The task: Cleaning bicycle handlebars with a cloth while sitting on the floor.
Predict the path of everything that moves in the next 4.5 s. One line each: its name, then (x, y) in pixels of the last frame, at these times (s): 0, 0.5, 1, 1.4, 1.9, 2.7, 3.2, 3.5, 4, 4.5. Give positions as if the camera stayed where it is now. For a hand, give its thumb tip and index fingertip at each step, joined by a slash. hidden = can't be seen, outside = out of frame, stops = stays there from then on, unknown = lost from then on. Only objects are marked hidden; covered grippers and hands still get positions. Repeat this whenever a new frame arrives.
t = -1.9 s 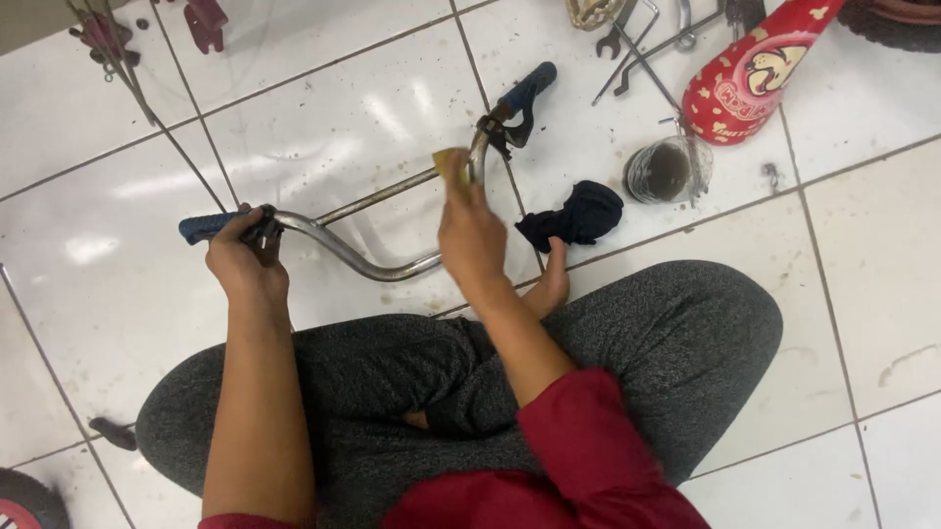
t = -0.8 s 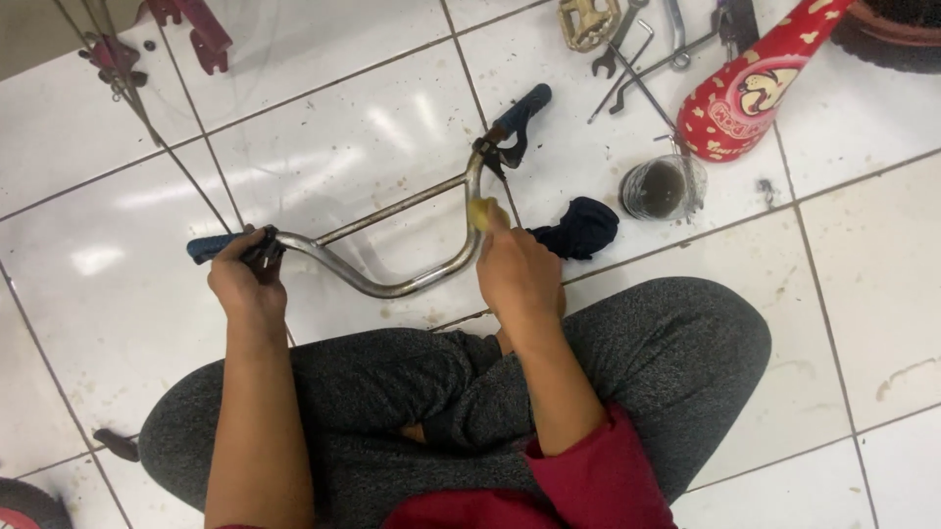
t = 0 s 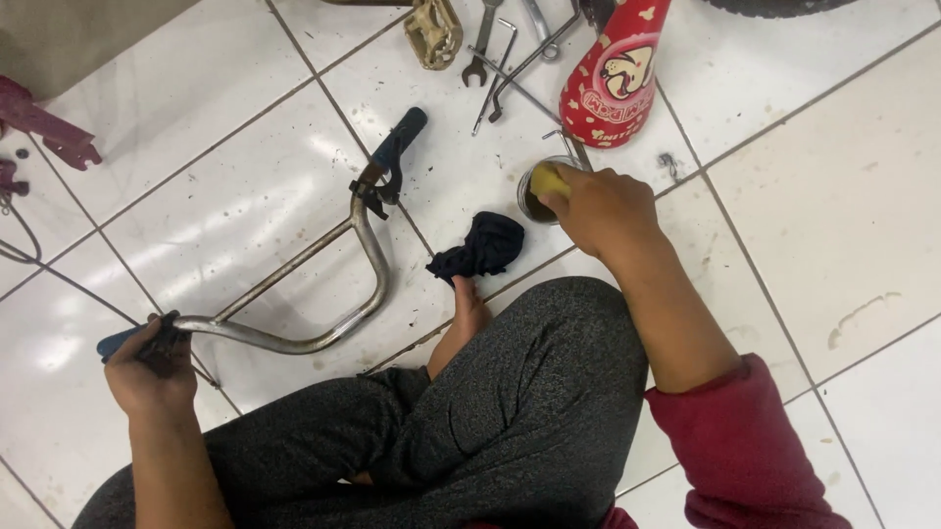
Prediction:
chrome bicycle handlebar with blue grips: (285, 270) (287, 273) (293, 262) (300, 254) (310, 251) (313, 240) (319, 238) (342, 220) (340, 220) (328, 226)
dark navy cloth: (482, 247) (482, 247) (471, 253) (441, 253) (326, 199) (312, 211) (306, 213) (221, 295) (260, 266) (239, 276)
left hand: (148, 330)/(146, 323) (152, 332)/(148, 326) (148, 319)/(145, 312) (148, 312)/(149, 300) (181, 289)/(167, 299) (187, 288)/(184, 308) (187, 290)/(187, 309) (194, 288)/(195, 305) (190, 289)/(191, 303) (186, 291)/(183, 301)
right hand: (551, 196)/(560, 176) (552, 196)/(572, 159) (516, 265)/(482, 230) (467, 278)/(450, 233) (324, 231)/(320, 186) (326, 229)/(313, 208) (328, 234)/(309, 214) (267, 310)/(230, 299) (289, 289)/(255, 267) (256, 292)/(240, 271)

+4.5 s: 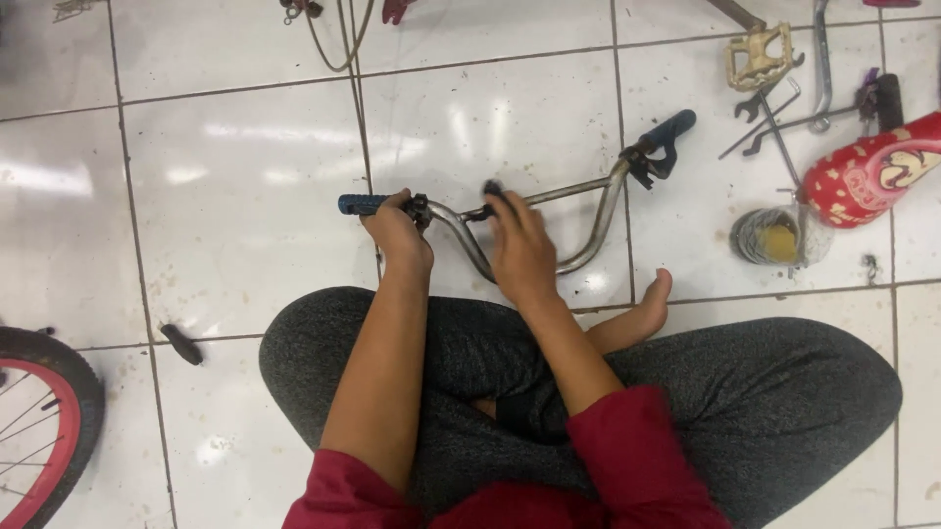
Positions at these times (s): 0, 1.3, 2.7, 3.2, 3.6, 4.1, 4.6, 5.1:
chrome bicycle handlebar with blue grips: (544, 197) (551, 215) (565, 249) (505, 295) (542, 259) (571, 240) (559, 226) (548, 230)
dark navy cloth: (491, 200) (347, 181) (322, 179) (410, 217) (472, 180) (459, 191) (487, 229) (453, 216)
left hand: (403, 191)/(382, 199) (354, 204)/(395, 178) (371, 206)/(415, 168) (361, 222)/(410, 165) (369, 188)/(413, 149) (342, 182)/(390, 167) (326, 174)/(365, 163) (333, 181)/(369, 174)
right hand: (493, 219)/(488, 197) (356, 205)/(345, 187) (347, 194)/(326, 190) (444, 229)/(431, 224) (472, 229)/(465, 214) (469, 234)/(453, 201) (489, 241)/(495, 204) (447, 239)/(452, 223)

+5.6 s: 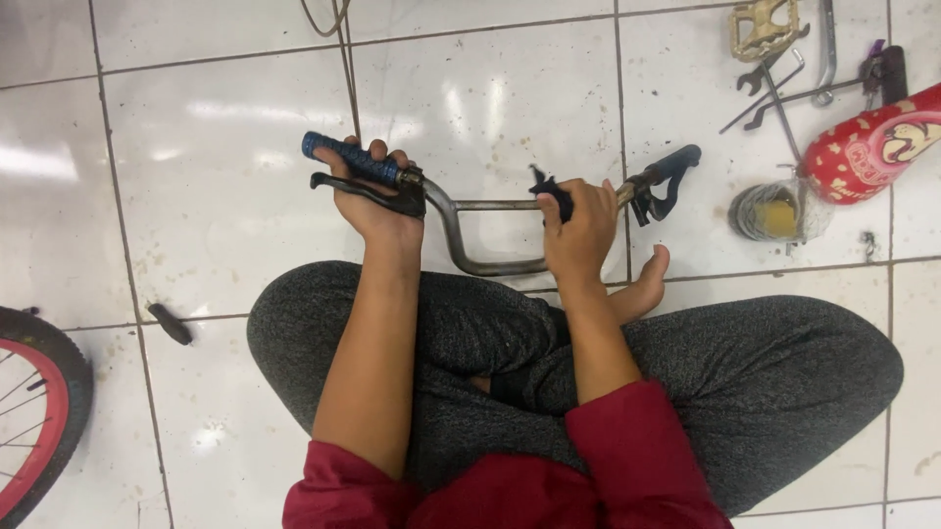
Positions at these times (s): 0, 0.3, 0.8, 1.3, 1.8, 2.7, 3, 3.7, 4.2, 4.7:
chrome bicycle handlebar with blue grips: (515, 204) (554, 206) (546, 207) (500, 211) (514, 209) (528, 207) (518, 210) (569, 176) (540, 159) (579, 148)
dark navy cloth: (554, 197) (460, 188) (456, 204) (507, 194) (553, 190) (498, 196) (552, 199) (485, 166) (480, 198) (527, 175)
left hand: (308, 152)/(346, 144) (313, 154)/(347, 147) (312, 161)/(345, 153) (306, 164)/(341, 156) (306, 164)/(339, 156) (315, 161)/(350, 154) (322, 166)/(357, 151) (292, 138)/(305, 175) (289, 148)/(301, 164) (437, 164)/(403, 101)
right hand: (534, 191)/(556, 198) (464, 203)/(474, 206) (446, 210)/(459, 193) (519, 195)/(518, 201) (565, 183)/(556, 190) (498, 208)/(506, 192) (578, 178)/(564, 211) (466, 179)/(465, 150) (456, 242)/(458, 196) (522, 239)/(521, 176)

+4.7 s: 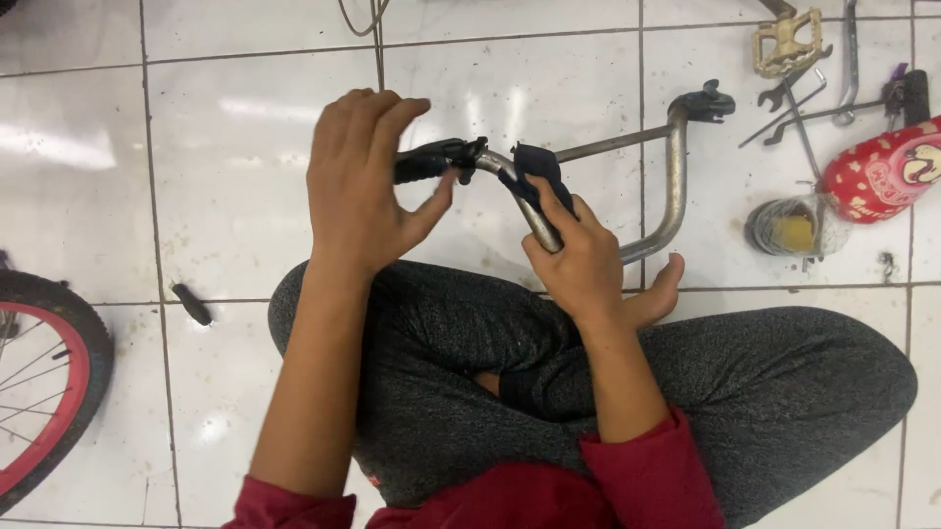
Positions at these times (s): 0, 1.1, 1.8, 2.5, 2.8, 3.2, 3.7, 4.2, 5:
chrome bicycle handlebar with blue grips: (588, 148) (588, 139) (584, 138) (567, 121) (567, 121) (566, 118) (572, 124) stops
dark navy cloth: (540, 178) (548, 224) (537, 201) (619, 200) (630, 198) (521, 221) (524, 203) (498, 181) (554, 214)
left hand: (452, 163)/(422, 102) (430, 195)/(425, 170) (426, 194)/(415, 192) (421, 196)/(404, 194) (424, 198)/(407, 193) (423, 199)/(406, 190) (430, 202)/(411, 200) (426, 203)/(409, 202) (430, 216)/(419, 205)
right hand: (534, 240)/(534, 178) (554, 238)/(526, 228) (517, 216)/(506, 184) (512, 209)/(503, 195) (533, 203)/(527, 169) (501, 234)/(527, 189) (521, 214)/(546, 125) (511, 196)/(497, 131) (557, 227)/(558, 188)

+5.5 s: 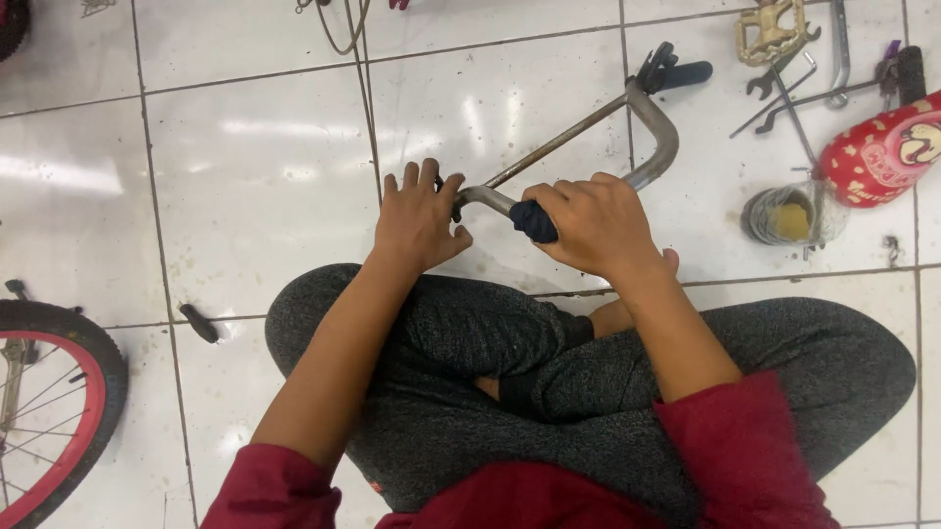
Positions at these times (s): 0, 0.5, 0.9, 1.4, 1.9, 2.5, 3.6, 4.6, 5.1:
chrome bicycle handlebar with blue grips: (557, 141) (538, 146) (547, 137) (519, 171) (515, 174) (518, 154) (526, 158) (529, 154) (523, 160)
dark navy cloth: (534, 220) (505, 221) (499, 218) (571, 141) (558, 154) (598, 112) (495, 216) (490, 224) (491, 242)
left hand: (452, 231)/(454, 179) (449, 210)/(449, 198) (470, 215)/(488, 182) (485, 212)/(485, 198) (491, 220)/(483, 205) (483, 207)/(468, 188) (488, 225)/(460, 142) (451, 221)/(450, 211) (471, 211)/(463, 171)
right hand: (538, 228)/(537, 198) (507, 215)/(489, 193) (488, 217)/(481, 193) (591, 147)/(568, 126) (582, 166)/(556, 143) (603, 159)/(600, 119) (500, 233)/(491, 194) (482, 230)/(493, 184) (486, 218)/(483, 195)

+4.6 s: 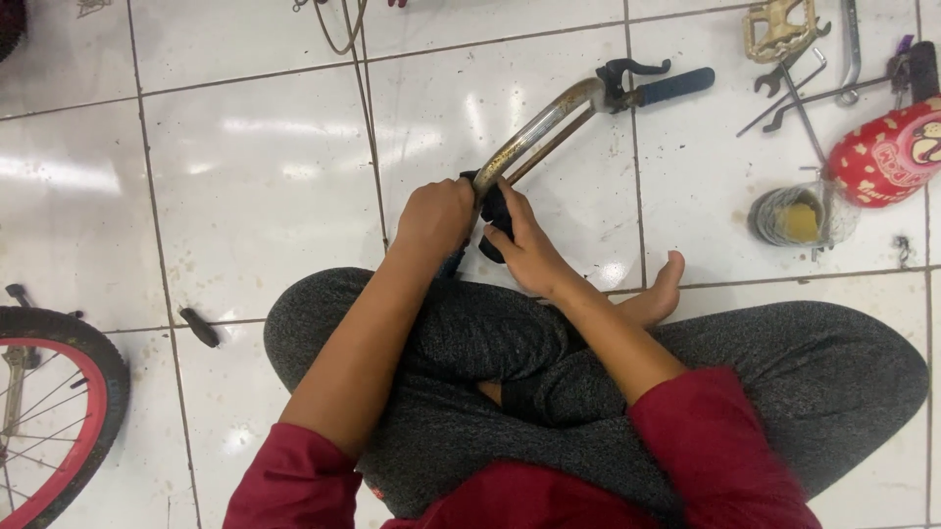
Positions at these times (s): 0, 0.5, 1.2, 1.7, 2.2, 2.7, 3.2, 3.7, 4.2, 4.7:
chrome bicycle handlebar with blue grips: (535, 144) (529, 151) (527, 152) (534, 149) (536, 154) (518, 155) stops
dark navy cloth: (494, 217) (495, 235) (488, 226) (517, 194) (499, 202) (527, 171) (561, 162) (538, 169) (511, 188) (539, 170)
left hand: (454, 213)/(454, 202) (475, 204)/(467, 162) (483, 188)/(478, 169) (497, 188)/(488, 166) (492, 193)/(487, 171) (497, 195)/(488, 174) stops
right hand: (486, 224)/(498, 176) (490, 211)/(487, 186) (484, 227)/(481, 201) (526, 201)/(510, 190) (500, 231)/(476, 218) (526, 208)/(502, 187) (589, 186)/(577, 151) (533, 185)/(536, 162) (515, 209)/(509, 189) (538, 185)/(539, 167)

